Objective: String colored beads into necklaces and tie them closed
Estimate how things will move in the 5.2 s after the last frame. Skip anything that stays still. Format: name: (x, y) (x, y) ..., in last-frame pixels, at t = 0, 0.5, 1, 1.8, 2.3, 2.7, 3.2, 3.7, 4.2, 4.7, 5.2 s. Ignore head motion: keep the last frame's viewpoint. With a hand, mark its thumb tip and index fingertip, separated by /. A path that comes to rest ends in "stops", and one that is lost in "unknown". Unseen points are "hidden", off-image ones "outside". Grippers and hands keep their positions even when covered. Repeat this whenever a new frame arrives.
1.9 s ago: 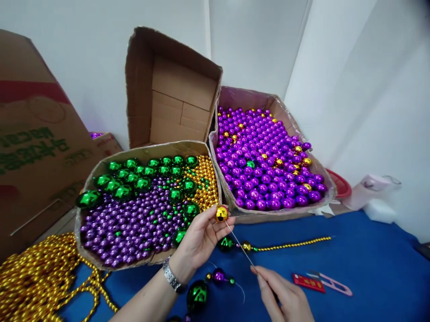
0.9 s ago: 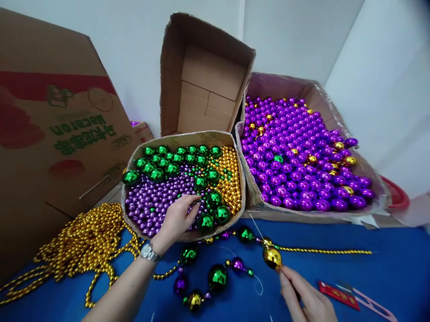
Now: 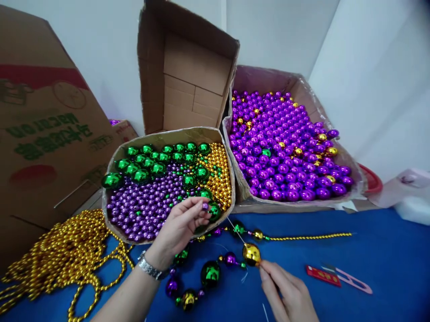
long beading needle: (241, 238) (240, 238) (248, 240) (246, 241) (252, 247) (247, 237) (232, 246) (231, 247) (238, 254) (236, 235) (240, 233)
medium gold bead: (251, 255) (251, 255) (257, 256) (257, 257) (254, 255) (250, 285) stops
small light purple bead: (205, 207) (222, 216) (226, 216) (226, 217) hidden hidden hidden (248, 300) stops
large green bead: hidden hidden hidden hidden (199, 221) (200, 220) (202, 220) (211, 215) (225, 233) (249, 254) (251, 251)
left hand: (203, 204)/(207, 201) (222, 214)/(228, 209) (227, 214)/(234, 209) (227, 214)/(234, 210) (251, 244)/(254, 248) (223, 230)/(225, 218) (207, 225)/(204, 208) (204, 211)/(208, 201) (229, 240)/(218, 209) (215, 230)/(213, 213) (222, 199)/(225, 198)
right hand: (265, 276)/(256, 267) (268, 276)/(257, 267) (275, 276)/(261, 265) (275, 279)/(263, 266) (270, 271)/(263, 256) (270, 265)/(259, 261) (259, 280)/(247, 272) (258, 284)/(246, 272) (255, 279)/(245, 273) (263, 277)/(255, 277) (265, 274)/(257, 273)

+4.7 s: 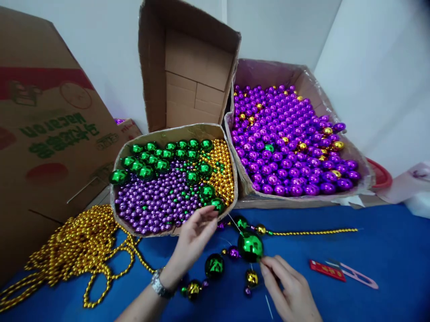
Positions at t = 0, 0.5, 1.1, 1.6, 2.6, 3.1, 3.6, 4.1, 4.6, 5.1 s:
long beading needle: (239, 228) (242, 227) (248, 222) (248, 226) (286, 243) (289, 223) (409, 219) (422, 217) (400, 226) (347, 218)
multicolored bead necklace: (214, 266) (214, 266) (214, 266) (214, 266) (214, 266) (217, 266) (207, 267) (215, 273) (194, 288) (182, 278)
medium gold bead: (251, 278) (251, 278) (251, 278) (251, 278) (251, 278) (247, 275) (243, 273) (210, 297) stops
large green bead: (251, 247) (254, 244) (259, 240) (258, 242) (277, 271) (266, 276) (256, 281) (245, 287) stops
small gold bead: hidden hidden (232, 191) (235, 203) hidden hidden (287, 284) (262, 287) stops
left hand: (217, 223)/(215, 207) (225, 194)/(228, 193) (230, 190)/(232, 188) (233, 200)/(236, 199) (285, 231)/(289, 232) (300, 277)/(303, 256) (298, 299)/(292, 284) (212, 282)/(221, 255) (165, 290)/(192, 272) (153, 297)/(180, 265)
right hand: (264, 268)/(257, 268) (267, 266)/(259, 264) (272, 263)/(265, 261) (272, 265)/(264, 263) (288, 262)/(278, 254) (306, 261)/(297, 257) (389, 255)/(384, 249) (394, 252)/(392, 245) (380, 250)/(379, 244) (341, 248)/(337, 243)

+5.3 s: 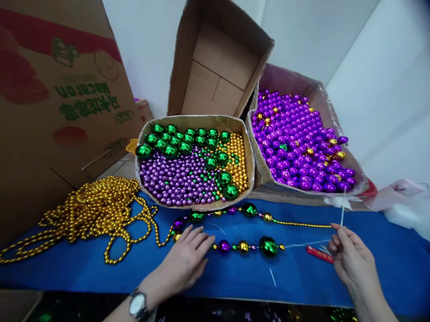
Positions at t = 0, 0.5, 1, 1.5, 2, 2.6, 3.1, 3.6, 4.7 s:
long beading needle: (343, 207) (341, 209) (338, 211) (338, 218) (336, 204) (326, 200) (319, 208) (307, 205) (302, 201)
multicolored bead necklace: (205, 245) (202, 244) (194, 245) (190, 246) (193, 250) (193, 241) (190, 249) stops
left hand: (200, 258)/(217, 240) (201, 253)/(213, 241) (203, 259)/(206, 243) (196, 258)/(199, 242) (199, 256)/(199, 236) (202, 243)/(198, 231) (250, 305)/(254, 290) (275, 258)/(277, 252) (305, 168)/(303, 163)

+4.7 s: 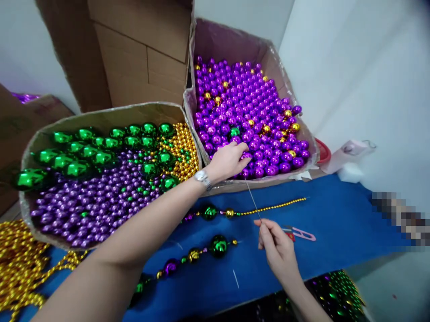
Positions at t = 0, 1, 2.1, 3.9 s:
long beading needle: (253, 200) (239, 204) (237, 205) hidden
left hand: (250, 162)/(250, 156) (219, 167)/(222, 164) (218, 172)/(220, 169) (188, 159)/(190, 156)
right hand: (262, 230)/(255, 224) (256, 232)/(248, 230) (257, 235)/(248, 228) unknown

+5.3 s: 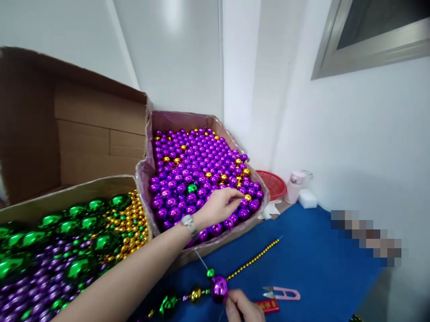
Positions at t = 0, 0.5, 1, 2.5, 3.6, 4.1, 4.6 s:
long beading needle: hidden hidden (197, 256) (179, 285) (164, 278) (170, 276) (159, 290)
medium purple bead: hidden hidden (211, 286) (194, 308) (187, 320) (193, 320) outside
small green bead: hidden hidden (203, 268) (183, 291) (180, 305) (185, 304) (178, 314)
medium gold bead: (247, 198) (222, 208) (174, 228) (158, 279) (169, 294) (175, 292) (166, 305)
left hand: (241, 200)/(248, 199) (241, 192)/(243, 189) (168, 217)/(181, 215) (155, 271)/(165, 263) (103, 278)/(115, 270) (117, 253)/(125, 247) (81, 311)/(90, 314)

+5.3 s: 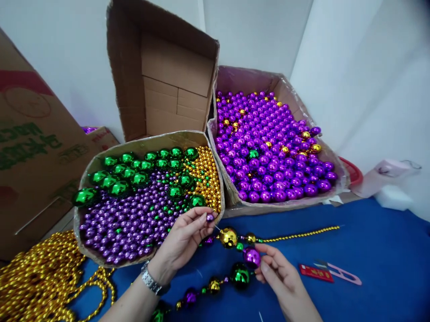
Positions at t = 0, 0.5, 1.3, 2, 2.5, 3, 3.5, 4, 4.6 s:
long beading needle: (220, 231) (225, 230) (263, 235) (322, 212) (372, 224) (418, 189) (353, 205) (308, 215) (234, 253)
multicolored bead necklace: (161, 312) (161, 312) (201, 293) (158, 318) (157, 318) (192, 296) (155, 316) (157, 321) (157, 321)
medium purple bead: (252, 258) (255, 257) (265, 261) (280, 263) (289, 264) (309, 258) (284, 267) (262, 276) hidden
small green bead: (240, 247) (243, 246) (261, 259) (282, 273) (303, 262) (321, 253) (296, 267) (274, 279) hidden
medium gold bead: (228, 237) (232, 237) (259, 252) (289, 269) (315, 261) (332, 251) (308, 268) (285, 284) hidden
small light purple bead: (210, 217) (220, 226) (260, 244) (298, 262) (328, 255) (346, 247) (322, 271) (298, 295) hidden
large green bead: (197, 203) (197, 203) (197, 203) (197, 203) (197, 203) (197, 203) (197, 203) (198, 204) (206, 219)
left hand: (208, 217)/(211, 211) (223, 224)/(222, 217) (262, 220)/(262, 220) (279, 291)/(274, 249) (253, 275)/(258, 257) (261, 280)/(260, 249) (303, 264)/(303, 266) (208, 222)/(208, 210) (199, 213)/(206, 212)
right hand: (262, 259)/(255, 247) (266, 260)/(259, 247) (273, 257)/(261, 245) (309, 245)/(304, 238) (349, 239)/(351, 237) (390, 229)/(381, 220) (352, 233)/(344, 224) (305, 260)/(297, 247) (262, 285)/(251, 280)

